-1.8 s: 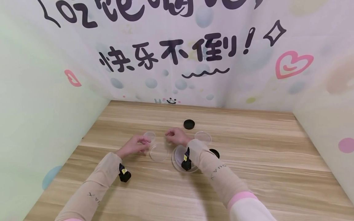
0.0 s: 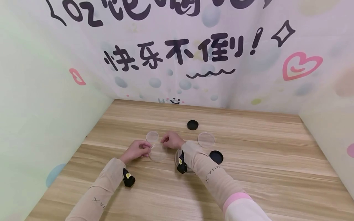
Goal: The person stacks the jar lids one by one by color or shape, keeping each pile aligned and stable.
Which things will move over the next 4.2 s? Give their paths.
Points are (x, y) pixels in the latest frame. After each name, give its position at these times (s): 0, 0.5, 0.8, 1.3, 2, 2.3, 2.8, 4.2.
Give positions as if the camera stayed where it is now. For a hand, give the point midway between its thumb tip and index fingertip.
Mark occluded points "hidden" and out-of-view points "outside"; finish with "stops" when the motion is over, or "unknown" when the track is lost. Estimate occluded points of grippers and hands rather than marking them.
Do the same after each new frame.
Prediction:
large clear plastic lid: (160, 152) (158, 149) (162, 146) (175, 143) (186, 149) (189, 152) (190, 154) (190, 155)
left hand: (150, 148) (150, 144) (155, 140) (168, 137) (179, 140) (182, 143) (184, 146) (184, 146)
right hand: (161, 144) (163, 140) (167, 136) (179, 134) (191, 139) (194, 142) (195, 146) (197, 145)

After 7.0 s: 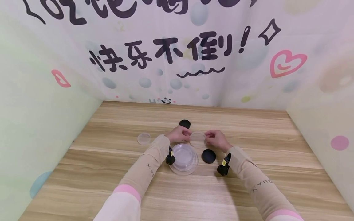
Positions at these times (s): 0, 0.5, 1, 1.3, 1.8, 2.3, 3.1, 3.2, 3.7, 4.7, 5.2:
medium clear plastic lid: (197, 139) (197, 136) (196, 133) (194, 134) (189, 141) (184, 148) (182, 153) stops
left hand: (190, 136) (189, 132) (188, 129) (185, 130) (181, 136) (178, 141) (176, 145) (177, 145) (177, 145) (166, 136) (148, 131)
right hand: (205, 137) (205, 133) (203, 129) (201, 130) (196, 136) (190, 142) (188, 146) (189, 146) (189, 146) (184, 136) (168, 130)

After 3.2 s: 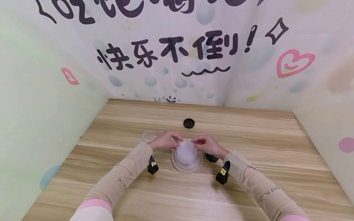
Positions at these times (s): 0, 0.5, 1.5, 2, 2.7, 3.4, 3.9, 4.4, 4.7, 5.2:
small clear plastic lid: (149, 136) (149, 136) (149, 136) (149, 136) (149, 136) (149, 136) (150, 137) (157, 136) (162, 136) (171, 136)
left hand: (181, 144) (181, 144) (170, 134) (153, 129) (142, 129) (143, 134) (145, 135) (151, 135) (157, 135) (166, 135)
right hand: (193, 144) (193, 145) (188, 135) (172, 128) (158, 124) (154, 132) (154, 133) (161, 134) (166, 134) (176, 133)

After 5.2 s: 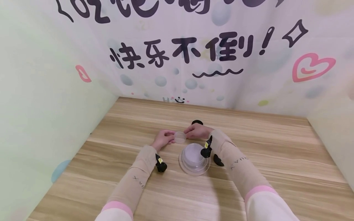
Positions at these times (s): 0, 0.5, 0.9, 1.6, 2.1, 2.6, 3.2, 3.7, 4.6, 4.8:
small clear plastic lid: (180, 137) (185, 138) (186, 138) (188, 138) (191, 131) (194, 132) (196, 144) (196, 149) stops
left hand: (175, 135) (180, 136) (181, 137) (183, 135) (185, 128) (188, 129) (191, 140) (191, 145) stops
right hand: (185, 134) (190, 136) (191, 137) (193, 135) (195, 128) (198, 129) (200, 140) (200, 145) stops

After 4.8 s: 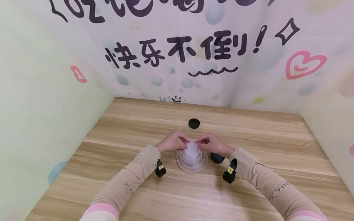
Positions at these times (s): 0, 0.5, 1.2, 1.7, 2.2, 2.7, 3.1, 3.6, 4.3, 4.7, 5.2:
small black lid: (194, 123) (194, 123) (194, 123) (194, 123) (194, 123) (194, 123) (194, 124) (195, 128) (198, 134) stops
left hand: (188, 145) (188, 143) (186, 128) (185, 127) (186, 126) (190, 125) (192, 126) (191, 131) (192, 135) stops
right hand: (196, 145) (197, 145) (200, 130) (201, 126) (200, 125) (200, 124) (199, 125) (199, 128) (203, 134) stops

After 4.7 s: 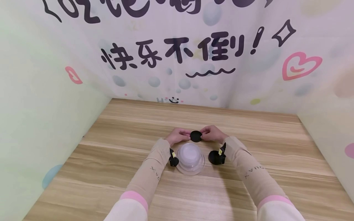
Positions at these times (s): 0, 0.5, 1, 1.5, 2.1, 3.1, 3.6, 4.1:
small black lid: (196, 136) (196, 136) (199, 130) (209, 130) (218, 140) (218, 153) (217, 155) hidden
left hand: (191, 135) (191, 135) (194, 129) (203, 129) (212, 137) (211, 148) (211, 150) unknown
right hand: (200, 135) (200, 134) (204, 127) (213, 128) (221, 135) (221, 149) (221, 152) unknown

